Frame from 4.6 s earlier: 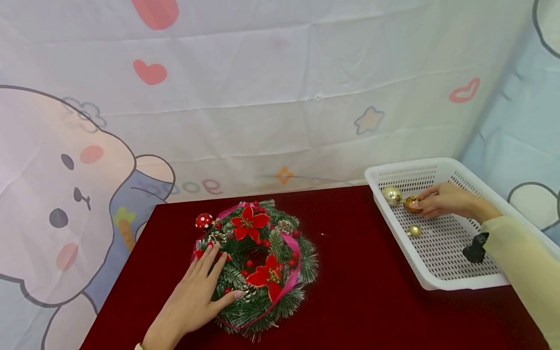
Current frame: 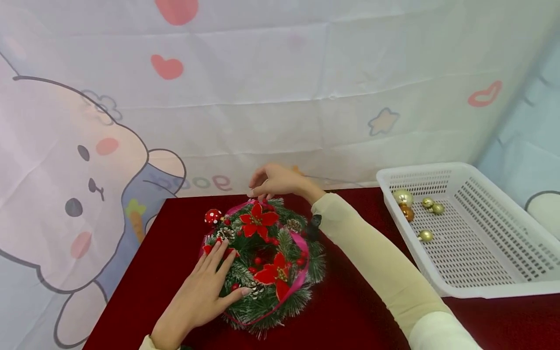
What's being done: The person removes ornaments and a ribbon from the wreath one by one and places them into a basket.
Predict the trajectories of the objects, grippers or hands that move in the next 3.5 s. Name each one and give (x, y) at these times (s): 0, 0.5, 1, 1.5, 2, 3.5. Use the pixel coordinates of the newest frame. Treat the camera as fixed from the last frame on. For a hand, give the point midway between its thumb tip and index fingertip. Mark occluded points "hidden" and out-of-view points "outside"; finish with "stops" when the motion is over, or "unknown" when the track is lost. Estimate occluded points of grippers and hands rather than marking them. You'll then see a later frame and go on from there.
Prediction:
red polka-dot ball ornament: (213, 217) (213, 217) (212, 216) (211, 216) (216, 210) (294, 166)
right hand: (250, 192) (227, 206) (218, 210) (213, 214) (218, 208) (292, 169)

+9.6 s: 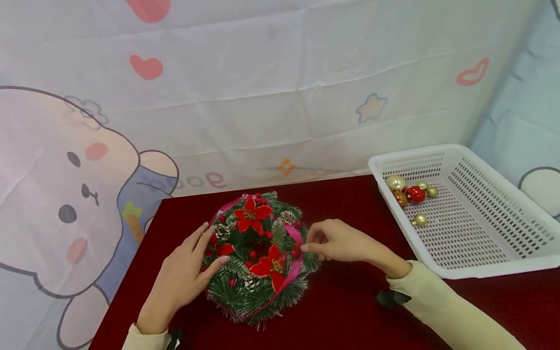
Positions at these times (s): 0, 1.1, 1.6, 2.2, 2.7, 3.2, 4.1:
pink satin ribbon: (297, 237) (296, 238) (295, 241) (294, 235) (300, 226) (277, 204) (242, 169)
left hand: (223, 239) (201, 248) (195, 241) (191, 234) (196, 225) (212, 205) (237, 178)
right hand: (302, 246) (298, 254) (296, 252) (295, 248) (299, 233) (276, 218) (242, 153)

